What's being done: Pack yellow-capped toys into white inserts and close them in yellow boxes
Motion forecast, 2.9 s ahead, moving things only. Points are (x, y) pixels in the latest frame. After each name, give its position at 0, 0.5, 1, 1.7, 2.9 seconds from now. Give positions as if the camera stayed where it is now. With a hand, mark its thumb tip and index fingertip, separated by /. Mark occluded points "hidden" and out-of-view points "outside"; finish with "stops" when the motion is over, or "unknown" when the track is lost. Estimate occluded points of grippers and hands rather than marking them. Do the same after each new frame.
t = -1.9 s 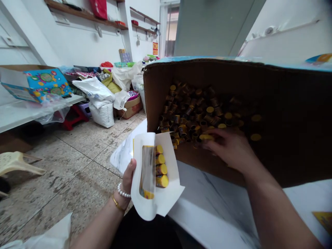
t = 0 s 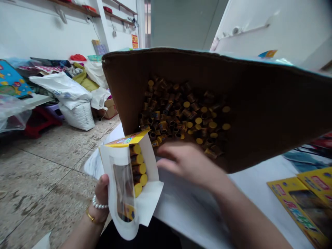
white and yellow window box: (130, 183) (131, 180) (132, 177) (132, 173) (137, 183)
yellow-capped toy tub: hidden hidden hidden (136, 172) (140, 178)
left hand: (105, 173)/(122, 163) (107, 171)/(125, 155) unknown

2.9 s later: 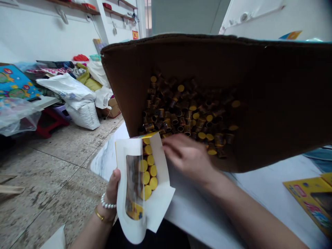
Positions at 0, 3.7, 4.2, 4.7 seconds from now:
white and yellow window box: (143, 183) hidden (136, 186) (137, 185)
yellow-capped toy tub: hidden (164, 148) (131, 187) (132, 186)
right hand: (164, 148)/(163, 144) (164, 152)/(158, 145) (143, 182)/(137, 179) (144, 175)/(139, 170)

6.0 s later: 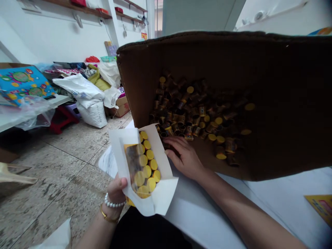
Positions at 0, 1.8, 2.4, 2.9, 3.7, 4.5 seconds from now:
white and yellow window box: (144, 169) (133, 171) (128, 172) (128, 172) (137, 176) (129, 167)
yellow-capped toy tub: hidden hidden (127, 149) (115, 156) (125, 156) (118, 153)
left hand: (125, 179)/(132, 169) (109, 164)/(122, 151) (105, 172)/(116, 166) (102, 171)/(116, 165) (114, 171)/(124, 162) (105, 160)/(126, 152)
right hand: (167, 149)/(163, 140) (199, 141)/(195, 138) (133, 156)/(132, 145) (169, 141)/(167, 136) (129, 149)/(133, 120) (179, 144)/(183, 139)

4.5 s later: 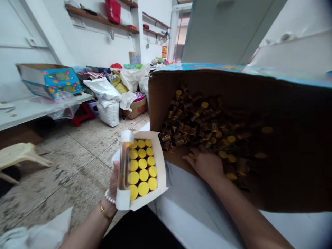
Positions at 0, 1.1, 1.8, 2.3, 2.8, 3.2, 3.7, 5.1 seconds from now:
white and yellow window box: (141, 169) (143, 176) (145, 180) (148, 182) (147, 181) (148, 180) (148, 182) hidden
yellow-capped toy tub: (192, 157) (159, 184) (159, 186) (161, 190) (161, 189) (162, 189) (162, 189) hidden
yellow-capped toy tub: hidden hidden hidden hidden hidden (192, 144) (160, 166) hidden
left hand: (121, 159)/(140, 155) (123, 165)/(138, 158) (123, 166)/(139, 160) (128, 166)/(145, 163) (128, 167)/(142, 165) (127, 167)/(143, 163) (129, 165)/(145, 163) unknown
right hand: (187, 156)/(191, 152) (162, 194)/(159, 175) (187, 161)/(181, 154) (162, 177)/(156, 160) (205, 145)/(207, 139) (191, 147)/(193, 137) (175, 147)/(175, 143) (169, 150)/(167, 147)

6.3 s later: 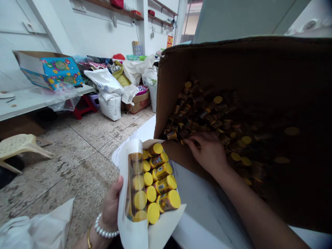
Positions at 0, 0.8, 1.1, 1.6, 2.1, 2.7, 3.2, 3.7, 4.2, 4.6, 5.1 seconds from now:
white and yellow window box: (149, 192) (152, 177) (150, 182) (153, 183) (154, 191) (151, 190) (152, 185) (151, 181) (150, 185) (154, 185) (154, 184)
yellow-capped toy tub: (169, 201) (171, 184) (172, 185) (172, 187) (172, 199) hidden hidden (172, 189) (174, 190) stops
yellow-capped toy tub: (166, 184) (168, 171) (167, 172) (166, 174) (168, 184) hidden hidden (169, 174) (172, 175) (174, 176) (174, 176)
yellow-capped toy tub: (162, 172) (163, 160) (162, 161) (162, 163) (165, 171) (161, 169) (163, 166) (161, 164) (165, 164) (169, 164) (170, 164)
yellow-capped toy tub: (159, 160) (159, 150) (158, 151) (159, 153) (164, 159) (163, 157) (162, 155) (159, 153) (161, 154) stops
yellow-capped toy tub: (155, 150) (155, 141) (155, 140) (156, 144) (162, 148) (162, 146) (159, 144) (157, 143) (159, 145) stops
yellow-capped toy tub: hidden (185, 148) (167, 193) (166, 198) (164, 211) (164, 210) (165, 202) (162, 199) (164, 201) stops
yellow-capped toy tub: hidden hidden hidden hidden (191, 153) (161, 186) (162, 184) (158, 182) (160, 183) (162, 184) (163, 184)
yellow-capped toy tub: hidden hidden hidden hidden hidden hidden hidden (194, 145) (159, 170) stops
left hand: (126, 176)/(146, 168) (129, 166)/(143, 156) (128, 171)/(142, 156) (128, 169)/(141, 164) (127, 169)/(144, 163) (128, 168)/(147, 161) (128, 167)/(140, 165) (129, 164)/(146, 155) (129, 166)/(147, 161) stops
right hand: (187, 141)/(186, 141) (184, 153)/(180, 142) (168, 204)/(167, 192) (183, 156)/(184, 151) (190, 154)/(183, 141) (167, 187)/(177, 191) (170, 173)/(177, 177) (198, 147)/(193, 137) (160, 169)/(166, 168) (179, 148)/(176, 144) (186, 152)/(186, 148)

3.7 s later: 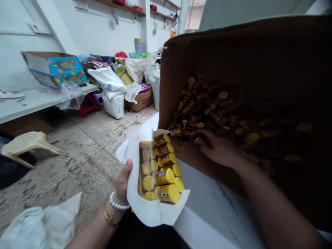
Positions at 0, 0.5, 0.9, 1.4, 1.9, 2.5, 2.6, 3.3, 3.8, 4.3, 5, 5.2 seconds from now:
white and yellow window box: (157, 176) (156, 180) (160, 180) (161, 179) (161, 181) (162, 187) (163, 187) (150, 184) (150, 184) (153, 182) (161, 177) (156, 176)
yellow-capped toy tub: (178, 185) (180, 186) (182, 187) (183, 187) (184, 188) (184, 197) (186, 194) hidden hidden (176, 194) hidden hidden
yellow-capped toy tub: (175, 170) (177, 171) (180, 172) (180, 172) (182, 173) (183, 181) (184, 178) hidden hidden (174, 176) hidden hidden
yellow-capped toy tub: (167, 160) (171, 160) (175, 160) (176, 160) (178, 161) (180, 167) hidden hidden hidden (169, 163) hidden hidden
yellow-capped toy tub: (169, 194) (170, 196) (171, 196) (172, 196) (173, 197) (173, 207) (176, 204) hidden hidden (162, 204) hidden hidden
yellow-capped toy tub: (164, 177) (166, 178) (168, 179) (169, 179) (170, 180) (171, 189) (172, 186) hidden hidden (160, 185) (173, 182) hidden
yellow-capped toy tub: (200, 142) (165, 165) (167, 165) (167, 165) (168, 166) (169, 173) (171, 172) hidden hidden (156, 169) (171, 169) (168, 169)
yellow-capped toy tub: hidden hidden hidden (191, 144) (167, 154) (169, 160) (169, 159) hidden hidden (157, 156) (170, 157) (168, 156)
yellow-capped toy tub: hidden hidden hidden hidden hidden (189, 136) (178, 144) (159, 145) (157, 146) (154, 145) (169, 145) (166, 145)
left hand: (135, 159)/(152, 151) (136, 161)/(153, 157) (138, 161)/(152, 158) (136, 161)/(153, 157) (140, 163)/(156, 154) (136, 165)/(151, 164) (136, 166)/(153, 164) (127, 167)/(138, 161) (133, 170)/(137, 166) (129, 151)/(144, 147) (136, 153)/(155, 146) (137, 152)/(153, 149)
right hand: (204, 144)/(199, 134) (166, 164)/(172, 163) (185, 145)/(182, 141) (192, 148)/(192, 144) (191, 142)/(191, 144) (189, 140)/(196, 134) (180, 147)/(187, 141) (158, 207)/(145, 160) (149, 218)/(144, 192) (249, 174)/(248, 174) (190, 217)/(182, 198) (188, 216)/(184, 193)

